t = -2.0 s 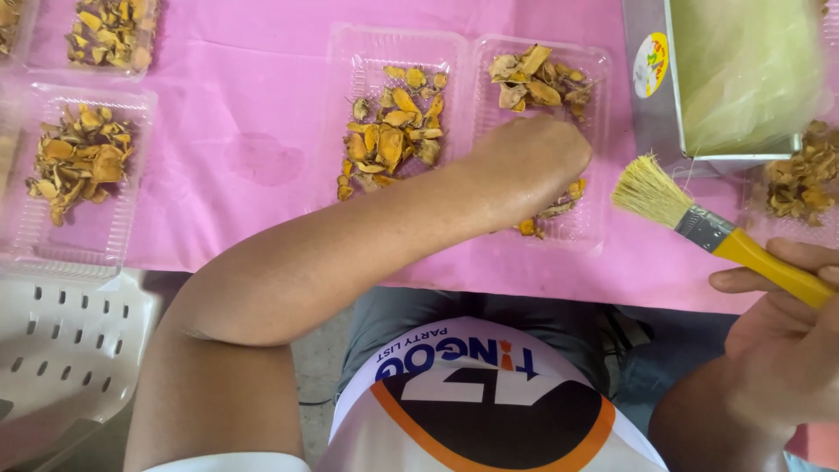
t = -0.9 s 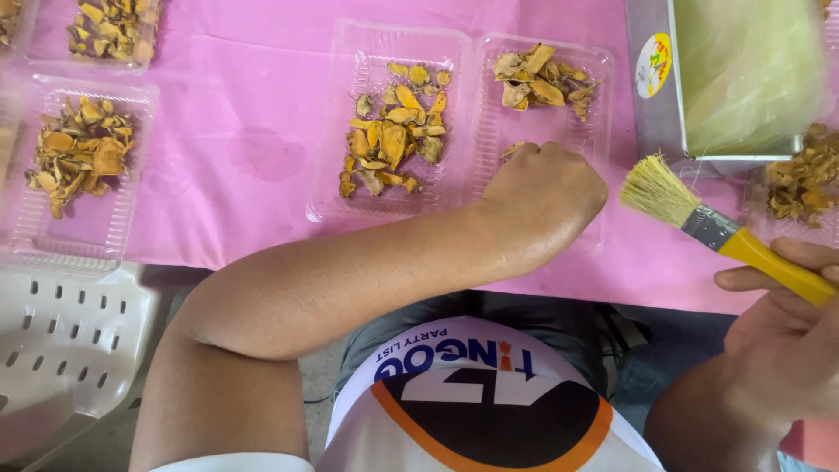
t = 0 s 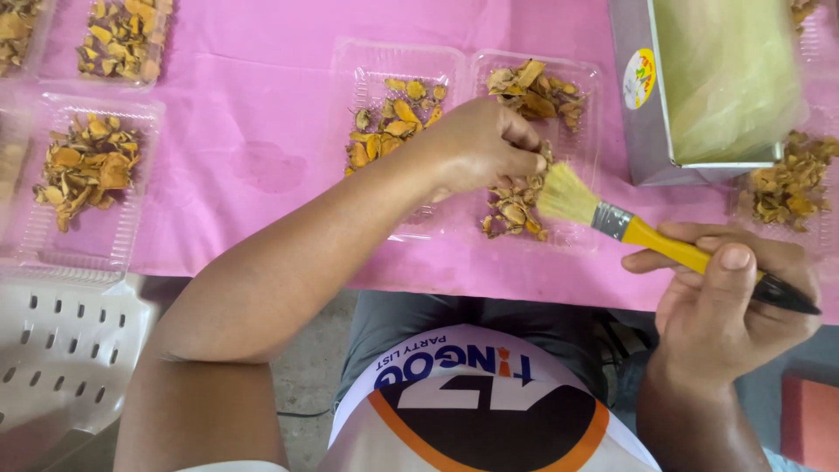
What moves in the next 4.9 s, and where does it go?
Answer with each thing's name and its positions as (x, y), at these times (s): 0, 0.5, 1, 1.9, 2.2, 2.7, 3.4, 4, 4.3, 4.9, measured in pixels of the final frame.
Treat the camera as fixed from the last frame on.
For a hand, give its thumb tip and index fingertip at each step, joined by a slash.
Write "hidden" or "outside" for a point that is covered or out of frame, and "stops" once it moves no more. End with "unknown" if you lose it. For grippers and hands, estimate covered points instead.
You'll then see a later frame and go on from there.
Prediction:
yellow-handled paintbrush: (659, 243) (670, 225) (647, 228) (656, 222) (676, 211) (651, 214) (746, 251) (746, 248) (731, 244) (665, 216)
left hand: (541, 169)/(541, 174) (540, 162)/(544, 156) (536, 172)/(548, 169) (538, 168)/(542, 158) (544, 176)/(548, 165) (538, 167)/(543, 149) (544, 100)/(552, 108) (503, 202)/(530, 216) (507, 184)/(519, 208) (538, 157)/(539, 166)
right hand: (740, 245)/(719, 240) (770, 237)/(741, 228) (717, 224)/(695, 223) (748, 216)/(722, 219) (786, 216)/(740, 216) (756, 218)/(727, 203) outside/(821, 259) outside/(802, 254) (834, 266)/(798, 249) (746, 224)/(727, 218)

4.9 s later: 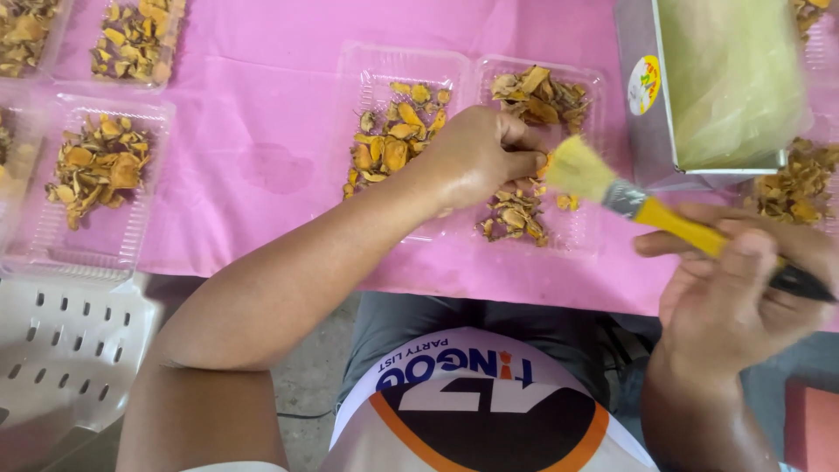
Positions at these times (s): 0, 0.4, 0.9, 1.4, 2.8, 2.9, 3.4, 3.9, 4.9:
yellow-handled paintbrush: (670, 222) (642, 236) (739, 253) (731, 255) (700, 230) (700, 231) (700, 231) (698, 234) (717, 246)
orange dried turmeric slice: (547, 163) (549, 162) (590, 70) (571, 112) hidden hidden hidden hidden hidden
left hand: (544, 162)/(545, 171) (549, 161)/(549, 173) (545, 83)/(564, 79) (508, 181)/(511, 187) (543, 211)/(555, 216) (524, 213)/(534, 225) (497, 237)/(495, 254) (515, 243)/(507, 214) (537, 197)/(542, 194)
right hand: (750, 231)/(732, 225) (710, 219)/(664, 226) outside/(808, 259) (832, 271)/(792, 263) (783, 236)/(750, 233) (780, 236)/(751, 233) (785, 238)/(753, 231) (782, 247)/(753, 239) (829, 277)/(784, 263)

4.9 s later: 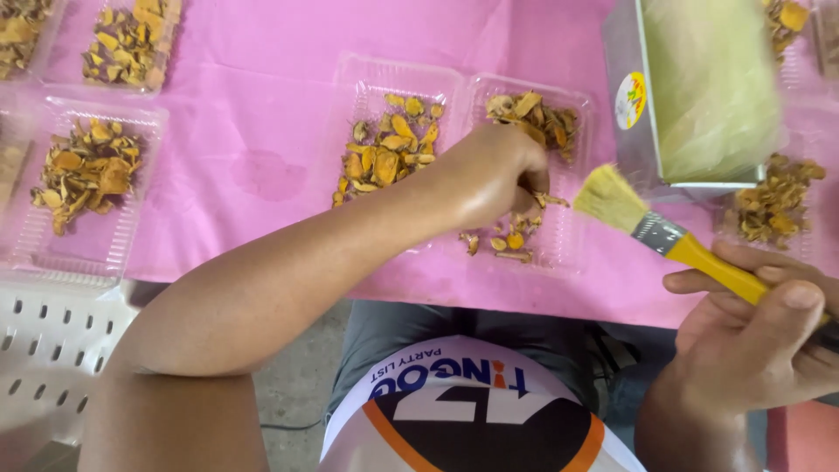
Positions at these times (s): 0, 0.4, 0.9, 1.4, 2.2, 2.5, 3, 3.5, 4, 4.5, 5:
yellow-handled paintbrush: (701, 257) (646, 261) (685, 242) (674, 232) (673, 239) (649, 255) (693, 230) (669, 240) (641, 240) (717, 265) (709, 263)
bunch of dried turmeric slices: (547, 201) (542, 166) (533, 175) (537, 179) (530, 171) (525, 183) (534, 179) (533, 180) (526, 155) hidden hidden
left hand: (528, 208)/(533, 205) (544, 187)/(536, 173) (530, 190)/(538, 178) (537, 194)/(537, 189) (533, 184)/(545, 170) (529, 193)/(546, 183) (530, 194)/(548, 132) (531, 191)/(548, 132) (528, 174)/(560, 134) (528, 115)/(551, 112) (517, 138)/(539, 147)
right hand: (807, 288)/(765, 274) (724, 267)/(702, 266) (767, 263)/(745, 251) (764, 262)/(746, 249) (767, 243)/(737, 236) (722, 242)/(698, 247) (773, 249)/(761, 238) (750, 242)/(734, 235) (730, 252)/(708, 244) (824, 287)/(774, 273) (805, 281)/(762, 268)

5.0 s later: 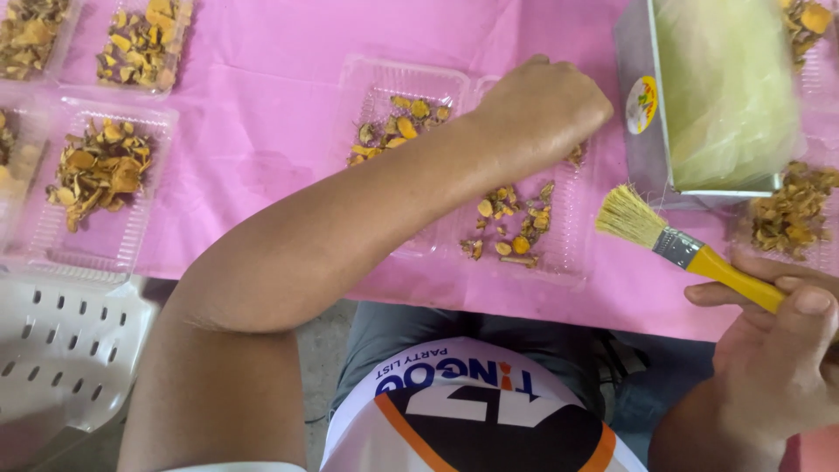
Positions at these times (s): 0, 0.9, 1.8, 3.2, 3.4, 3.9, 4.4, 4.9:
yellow-handled paintbrush: (720, 270) (658, 251) (663, 251) (679, 261) (703, 275) (673, 280) (666, 271) (718, 257)
bunch of dried turmeric slices: hidden hidden hidden hidden (541, 210) (547, 189) (539, 202) (544, 206)
left hand: (524, 138)/(546, 148) (517, 213)/(536, 216) (509, 237)/(507, 257) (522, 244)/(503, 245) (521, 214)/(538, 219) (546, 194)/(550, 181) (539, 207)/(546, 191) (540, 207)/(548, 194)
right hand: (820, 292)/(775, 277) (698, 247)/(674, 240) (706, 247)/(682, 244) (749, 268)/(717, 263) (800, 303)/(769, 288) (754, 299)/(739, 286) (751, 280)/(730, 272) (823, 286)/(789, 264)

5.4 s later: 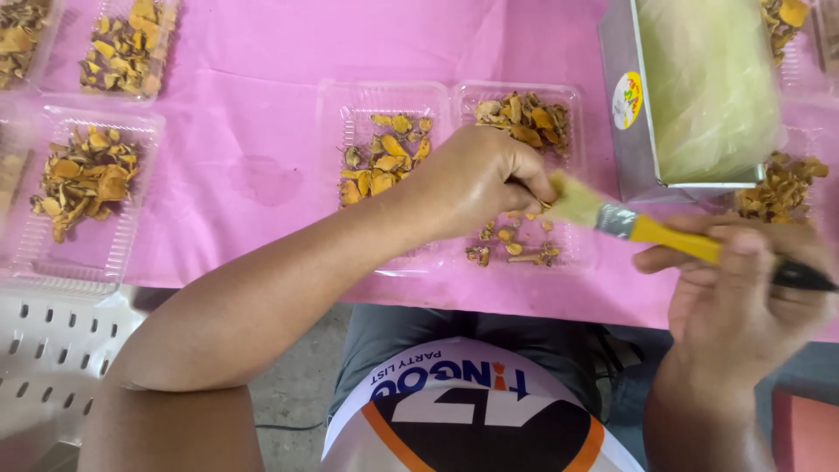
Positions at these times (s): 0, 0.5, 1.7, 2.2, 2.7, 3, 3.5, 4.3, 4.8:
yellow-handled paintbrush: (666, 237) (659, 239) (683, 241) (687, 239) (711, 254) (720, 256) (713, 248) (650, 217) (646, 219)
bunch of dried turmeric slices: (544, 206) (536, 180) (539, 182) (532, 187) (526, 84) hidden hidden hidden hidden
left hand: (539, 204)/(556, 202) (540, 180)/(544, 163) (536, 187)/(542, 165) (525, 189)/(533, 170) (517, 80)/(534, 93) (453, 103)/(483, 97) (454, 97)/(481, 110) (480, 242)/(494, 257) (528, 249)/(524, 264)
right hand: (751, 234)/(734, 233) (746, 241)/(725, 238) (767, 257)/(745, 243) (792, 249)/(750, 234) (820, 270)/(779, 257) (830, 275)/(787, 257) (819, 266)/(781, 251) (689, 206)/(665, 212) (682, 204)/(660, 206)

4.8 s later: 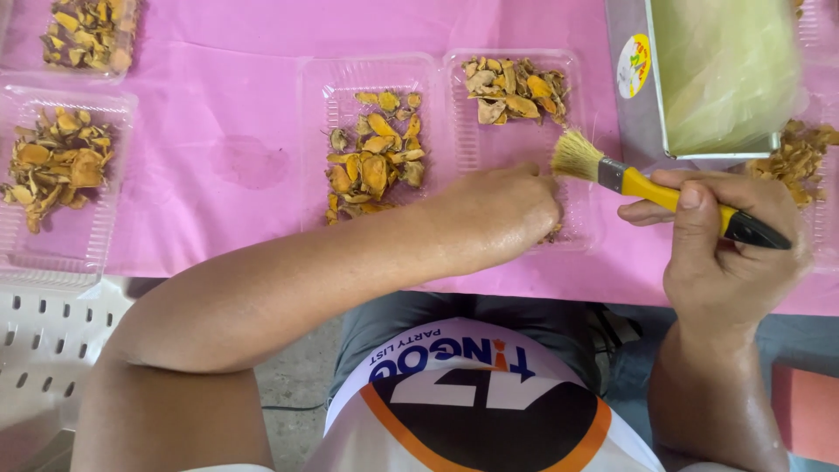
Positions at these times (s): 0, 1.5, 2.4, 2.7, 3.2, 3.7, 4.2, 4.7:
yellow-handled paintbrush: (653, 193) (656, 197) (659, 204) (671, 209) (686, 217) (665, 229) (715, 190) (678, 202)
left hand: (527, 227)/(523, 243) (480, 212)/(486, 222) (486, 228)/(487, 230) (480, 219)/(488, 227) (513, 191)/(518, 204) (533, 159)/(538, 148) (533, 160)/(543, 144) (536, 159)/(545, 140)
right hand: (692, 176)/(668, 179) (696, 185)/(687, 187) (703, 198)/(687, 200) (719, 200)/(698, 203) (770, 219)/(730, 212) (758, 222)/(732, 224) (825, 196)/(771, 192) (797, 188)/(743, 197)

